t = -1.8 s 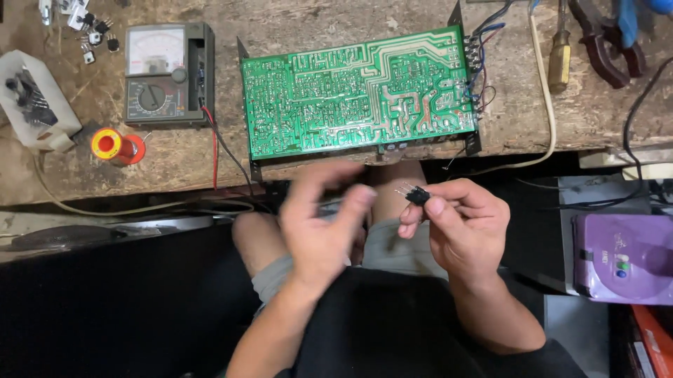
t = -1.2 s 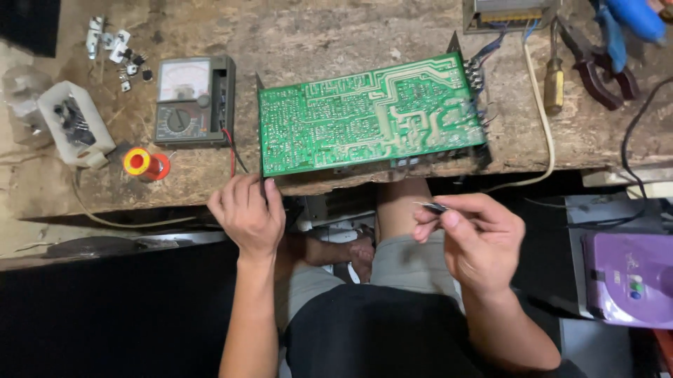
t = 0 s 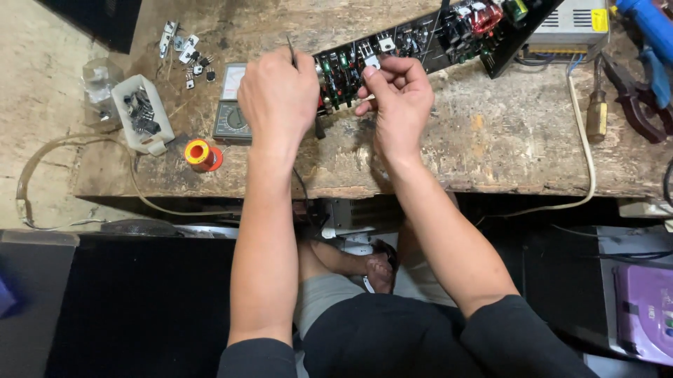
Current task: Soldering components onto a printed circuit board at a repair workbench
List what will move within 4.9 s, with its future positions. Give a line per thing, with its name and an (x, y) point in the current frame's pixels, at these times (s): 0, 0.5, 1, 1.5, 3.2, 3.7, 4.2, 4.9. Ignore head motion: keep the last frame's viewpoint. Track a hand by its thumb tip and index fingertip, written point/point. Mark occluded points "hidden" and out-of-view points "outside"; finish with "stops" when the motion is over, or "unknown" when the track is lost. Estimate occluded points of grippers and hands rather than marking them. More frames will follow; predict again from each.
green circuit board with black end brackets: (408, 50) (410, 53) (415, 54) (416, 56) (408, 132) stops
left hand: (296, 54)/(303, 89) (298, 61)/(306, 95) (299, 64)/(304, 98) (300, 67)/(305, 100) (314, 198)/(296, 188) (275, 204)/(271, 199) (359, 186)/(353, 178) (365, 179)/(368, 179)

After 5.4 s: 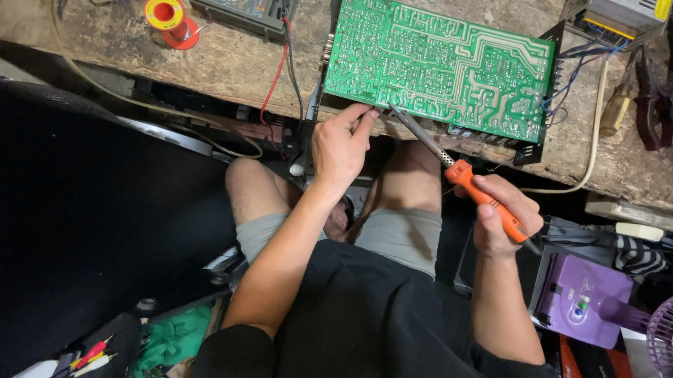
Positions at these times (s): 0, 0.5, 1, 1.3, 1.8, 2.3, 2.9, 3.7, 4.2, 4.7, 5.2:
orange-handled soldering iron: (461, 174) (459, 172) (464, 173) (464, 171) (465, 171) (465, 170) (467, 169) (478, 171) (511, 174) (499, 179) (451, 160)
red and yellow solder spool: (171, 22) (171, 22) (171, 22) (171, 22) (171, 22) (171, 22) (171, 22) (171, 22) (171, 22) (167, 17) (363, 170)
left hand: (372, 114)/(374, 110) (372, 114)/(375, 110) (371, 114)/(376, 109) (372, 114)/(375, 109) (373, 112)/(373, 114) (372, 112)/(372, 113) (372, 112)/(372, 113) (371, 112)/(372, 112) (322, 114)/(321, 106) (195, 36)/outside (383, 179)/(352, 141)
right hand: (478, 210)/(474, 180) (477, 206)/(472, 179) (485, 207)/(477, 180) (481, 206)/(477, 181) (490, 202)/(486, 178) (485, 200)/(483, 179) (487, 200)/(484, 179) (500, 203)/(497, 178) (528, 216)/(530, 186) (516, 223)/(520, 190) (434, 209)/(449, 185)

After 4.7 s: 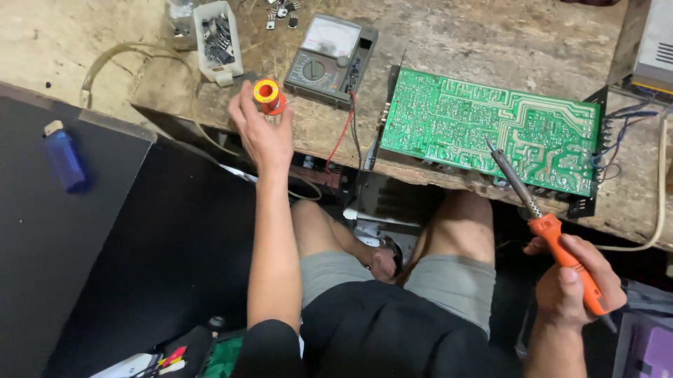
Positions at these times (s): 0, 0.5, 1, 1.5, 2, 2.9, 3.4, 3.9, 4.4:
orange-handled soldering iron: (546, 227) (493, 206) (509, 205) (497, 227) (490, 222) (488, 221) (487, 221) (490, 223) (487, 227)
red and yellow solder spool: (269, 97) (413, 211) (433, 227) (395, 168) (399, 169) (398, 167) (403, 167) (406, 166) (409, 169)
left hand: (286, 108)/(249, 84) (430, 220)/(403, 187) (450, 239)/(442, 210) (408, 175)/(396, 160) (407, 176)/(397, 161) (407, 174)/(398, 160) (411, 174)/(403, 158) (414, 174)/(406, 159) (416, 179)/(408, 161)
right hand: (566, 270)/(570, 238) (479, 249)/(492, 228) (484, 224)/(501, 224) (497, 251)/(499, 233) (491, 246)/(493, 231) (491, 244)/(492, 228) (490, 245)/(491, 228) (492, 249)/(493, 231) (488, 250)/(490, 233)

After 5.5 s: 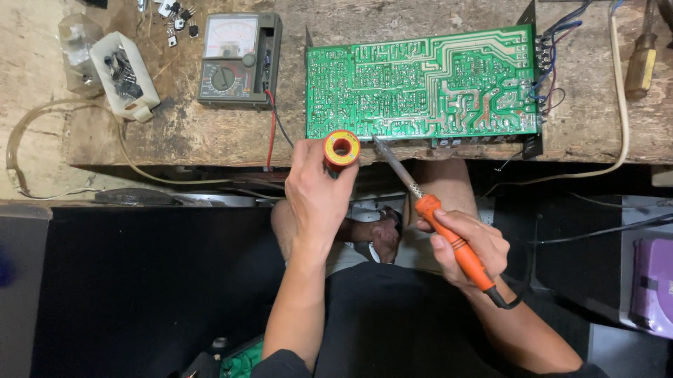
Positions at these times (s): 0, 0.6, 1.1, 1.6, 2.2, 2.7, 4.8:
orange-handled soldering iron: (428, 208) (427, 200) (428, 199) (423, 202) (454, 199) outside hidden
red and yellow solder spool: (341, 150) (348, 143) (348, 140) (303, 148) (241, 133) (220, 125) (214, 123)
left hand: (353, 160)/(336, 147) (361, 153)/(343, 141) (360, 152)/(340, 139) (324, 146)/(301, 142) (266, 126)/(235, 125) (231, 116)/(203, 113) (161, 41)/(165, 47)
right hand: (431, 235)/(431, 214) (434, 228)/(433, 206) (434, 227)/(435, 204) (433, 227)/(436, 201) (472, 232)/(474, 205) outside unknown

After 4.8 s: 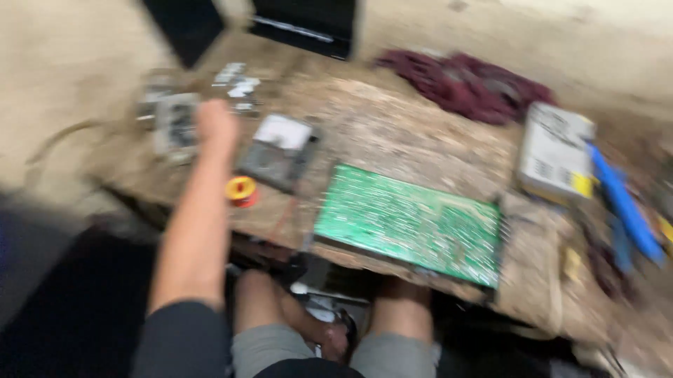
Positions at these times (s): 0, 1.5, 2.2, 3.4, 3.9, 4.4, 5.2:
three-legged power transistor: hidden (490, 334) (458, 317) (449, 307) (443, 303) (427, 298) (374, 280)
dark-handled long-nose pliers: (602, 257) (602, 257) (596, 264) (478, 349) (474, 346) (575, 338) (609, 306)
left hand: (219, 115)/(219, 119) (483, 341)/(487, 323) (455, 328)/(453, 305) (445, 315)/(448, 298) (439, 312)/(439, 293) (421, 306)/(421, 288) (375, 289)/(365, 277)

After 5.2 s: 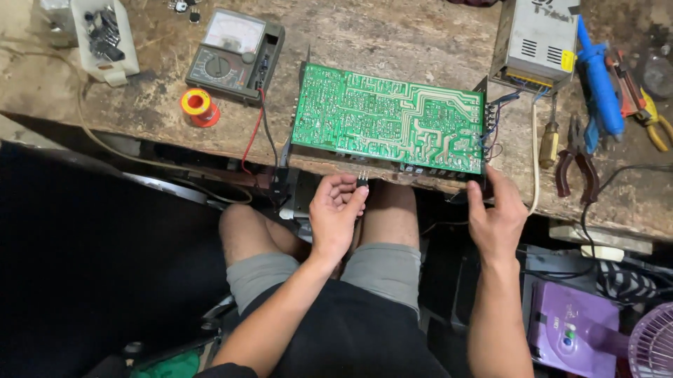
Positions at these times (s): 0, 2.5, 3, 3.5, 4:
green circuit board with black end brackets: (389, 119) (419, 33) (418, 31) stops
three-legged power transistor: (362, 183) (411, 4) stops
left hand: (364, 191)/(353, 181) (410, 21)/(411, 10) (416, 18)/(415, 9) (413, 21)/(415, 7) (408, 22)/(417, 6)
right hand: (474, 182)/(488, 168) outside (552, 1)/(578, 17) (552, 4)/(575, 27) (549, 2)/(570, 30)

